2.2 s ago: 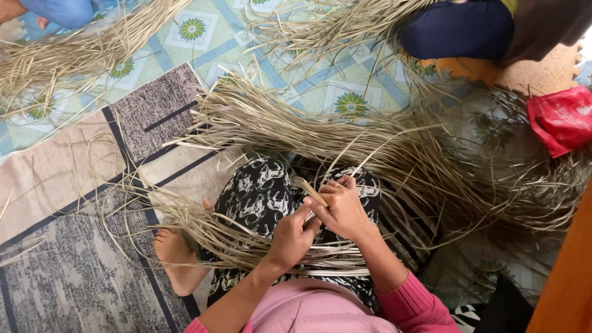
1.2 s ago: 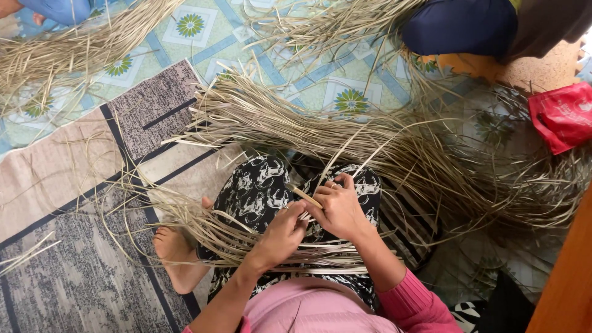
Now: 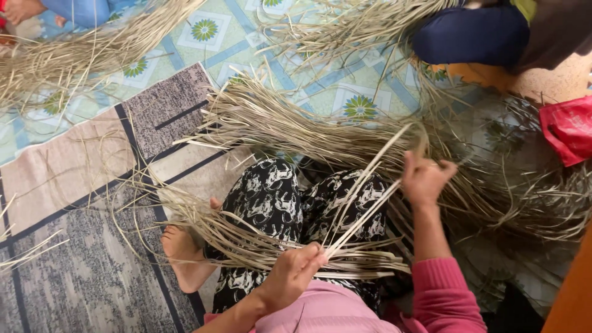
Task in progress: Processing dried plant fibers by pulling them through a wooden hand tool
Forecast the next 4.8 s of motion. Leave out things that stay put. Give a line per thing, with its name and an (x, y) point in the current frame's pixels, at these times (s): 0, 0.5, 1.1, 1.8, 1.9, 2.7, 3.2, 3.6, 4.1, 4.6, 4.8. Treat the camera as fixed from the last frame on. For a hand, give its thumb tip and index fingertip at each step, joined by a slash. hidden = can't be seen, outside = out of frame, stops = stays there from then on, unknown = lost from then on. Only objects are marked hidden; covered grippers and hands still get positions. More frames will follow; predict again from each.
flat wooden scraping tool: (419, 153) (463, 139) (332, 199) (417, 165) (423, 158) (325, 195) (314, 201) (329, 183) (326, 183) (324, 183) (310, 193)
small bunch of dried fiber strips: (359, 208) (366, 199) (346, 201) (362, 223) (361, 223) (334, 213) (362, 201) (370, 182) (389, 187) (365, 179) (357, 186)
left hand: (323, 260)/(322, 270) (313, 232)/(316, 246) (331, 225)/(334, 214) (320, 266)/(319, 273) (315, 259)/(316, 266) (316, 222)/(304, 221) (314, 230)/(314, 236) (322, 225)/(318, 237) (299, 228)/(291, 245) (313, 209)/(309, 216) (309, 214)/(308, 222)
right hand: (404, 154)/(420, 146) (451, 139)/(451, 150) (323, 205)/(337, 221) (406, 163)/(403, 180) (412, 159)/(409, 183) (320, 209)/(334, 223) (308, 209)/(323, 221) (322, 188)/(323, 164) (513, 126)/(530, 138) (325, 184)/(326, 194) (307, 201)/(321, 209)

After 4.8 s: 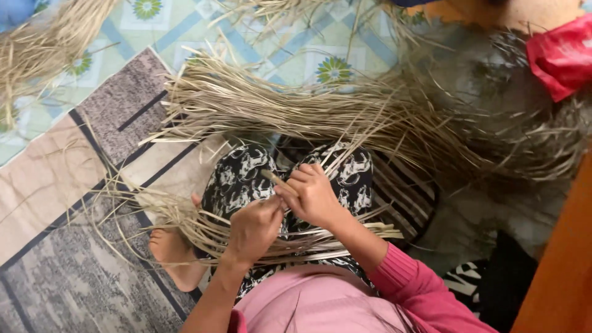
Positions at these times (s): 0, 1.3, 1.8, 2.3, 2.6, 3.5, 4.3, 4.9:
flat wooden scraping tool: (278, 183) (284, 192) (270, 196) (313, 138) (353, 102) (292, 175) (411, 94) (326, 174)
small bunch of dried fiber strips: (328, 166) (293, 166) (312, 161) (302, 196) (311, 194) (282, 199) (301, 186) (289, 184)
left hand: (281, 205)/(282, 214) (277, 206)/(271, 207) (285, 215)/(280, 207) (287, 235)/(292, 244) (268, 266)/(268, 275) (277, 214)/(277, 225) (260, 231)/(257, 242) (281, 214)/(284, 207)
right hand: (276, 193)/(293, 198) (271, 200)/(259, 197) (264, 199)/(287, 203) (303, 138)/(301, 125) (347, 106)/(345, 133) (280, 184)/(275, 177) (397, 98)/(399, 112) (307, 174)/(306, 188)

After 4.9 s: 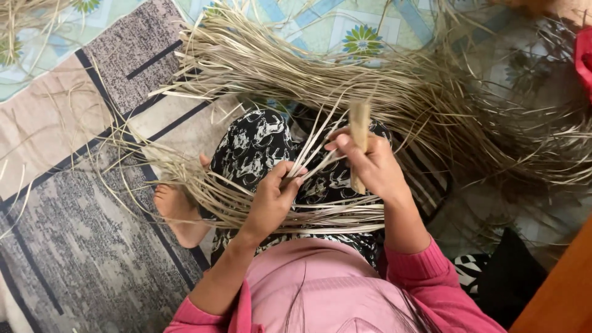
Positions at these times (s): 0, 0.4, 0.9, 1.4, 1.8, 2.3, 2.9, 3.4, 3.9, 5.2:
flat wooden scraping tool: (359, 146) (321, 155) (296, 168) (301, 164) (312, 144) (463, 74) (293, 203) (290, 186) (298, 175) (276, 161)
small bunch of dried fiber strips: (315, 153) (304, 151) (312, 142) (315, 143) (310, 173) (325, 178) (342, 146) (338, 141) (345, 138) (342, 154)
left hand: (300, 183)/(305, 177) (296, 181)/(299, 172) (308, 189)/(299, 183) (305, 189)/(308, 184) (299, 195)/(305, 196) (263, 247)/(270, 246) (298, 208)/(303, 202) (297, 200)/(287, 212) (306, 202)/(298, 217) (284, 199)/(283, 201)
right hand: (339, 143)/(334, 159) (310, 161)/(326, 171) (293, 175)/(307, 177) (293, 172)/(313, 186) (306, 147)/(318, 163) (445, 75)/(442, 73) (278, 197)/(287, 193) (280, 187)/(297, 187) (288, 180)/(302, 186) (276, 169)/(285, 183)

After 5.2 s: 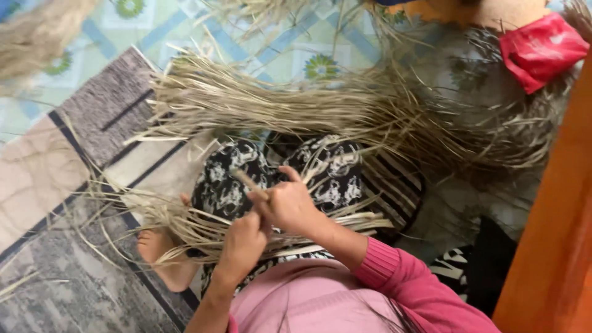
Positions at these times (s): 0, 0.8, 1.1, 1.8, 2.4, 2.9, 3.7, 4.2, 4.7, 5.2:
flat wooden scraping tool: (252, 186) (411, 78) (318, 159) (299, 172) (299, 178) (303, 165) (270, 190) (267, 189) (326, 147) (287, 187)
small bunch of dried fiber strips: (313, 171) (319, 174) (291, 191) (288, 199) (288, 199) (290, 197) (284, 210) (281, 214) (289, 189) (273, 199)
left hand: (266, 222)/(265, 224) (269, 222)/(269, 235) (276, 205)/(277, 220) (276, 214)/(270, 211) (276, 211)/(273, 212) (277, 212)/(277, 216) (287, 222)/(282, 216) (286, 222)/(281, 216) (274, 218)/(275, 218) (268, 214)/(269, 216)
right hand: (252, 194)/(263, 206) (393, 90)/(400, 110) (299, 156)/(294, 168) (292, 184)/(289, 179) (304, 187)/(302, 184) (290, 174)/(289, 170) (267, 201)/(290, 208) (268, 202)/(285, 205) (318, 159)/(321, 165) (284, 207)/(280, 202)

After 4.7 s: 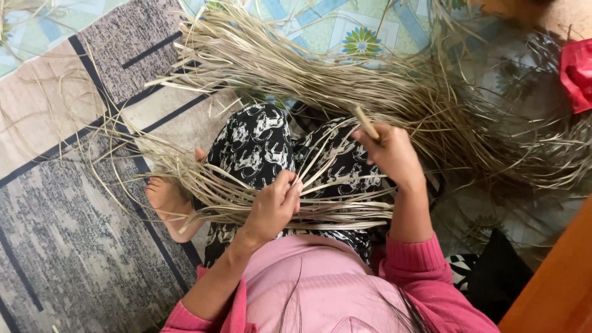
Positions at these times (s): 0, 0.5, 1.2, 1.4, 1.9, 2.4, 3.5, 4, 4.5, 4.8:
flat wooden scraping tool: (367, 125) (318, 160) (308, 160) (300, 166) (302, 162) (293, 164) (412, 94) (303, 164) (387, 100) (425, 96)
small bunch of dried fiber strips: (319, 162) (301, 170) (299, 177) (301, 181) (302, 181) (302, 181) (344, 169) (319, 174) (340, 172) (337, 163)
left hand: (299, 189)/(299, 189) (294, 184)/(294, 186) (303, 189)/(298, 187) (306, 193)/(299, 190) (306, 195)/(300, 192) (298, 191)/(297, 184) (292, 212)/(297, 222) (305, 196)/(304, 199) (306, 217)/(303, 225) (299, 188)/(299, 193)
right hand: (356, 137)/(357, 144) (312, 180)/(309, 174) (296, 171)/(294, 181) (289, 178)/(290, 181) (293, 176)/(298, 187) (286, 171)/(305, 180) (399, 90)/(395, 116) (300, 175)/(303, 183) (372, 100)/(378, 104) (403, 99)/(403, 110)

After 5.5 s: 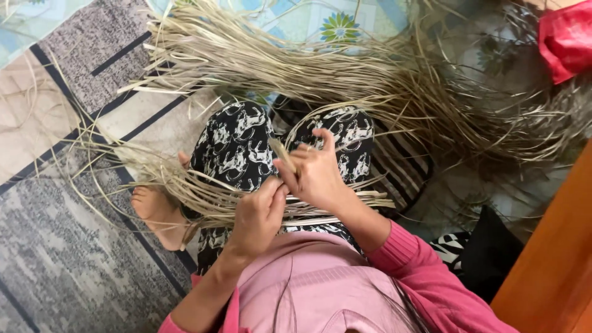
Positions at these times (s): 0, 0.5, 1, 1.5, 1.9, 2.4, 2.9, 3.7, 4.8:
flat wooden scraping tool: (283, 157) (387, 95) (289, 164) (363, 103) (348, 150) (291, 173) (361, 100) (300, 163) (310, 173)
small bunch of dried fiber strips: (296, 157) (316, 153) (293, 144) (313, 170) (305, 171) (307, 157) (315, 170) (328, 147) (202, 106)
left hand: (285, 191)/(288, 191) (260, 202)/(270, 209) (290, 188)/(288, 190) (277, 224)/(279, 232) (288, 201)/(290, 201) (293, 205)/(292, 200) (277, 223)/(281, 236) (294, 199)/(294, 196) (304, 193)/(297, 190)
right hand: (279, 163)/(287, 164) (377, 101)/(384, 122) (281, 174)/(289, 187) (347, 97)/(350, 114) (323, 143)/(312, 140) (277, 183)/(296, 194) (347, 92)/(351, 90) (284, 170)/(302, 187) (284, 160)/(296, 169)

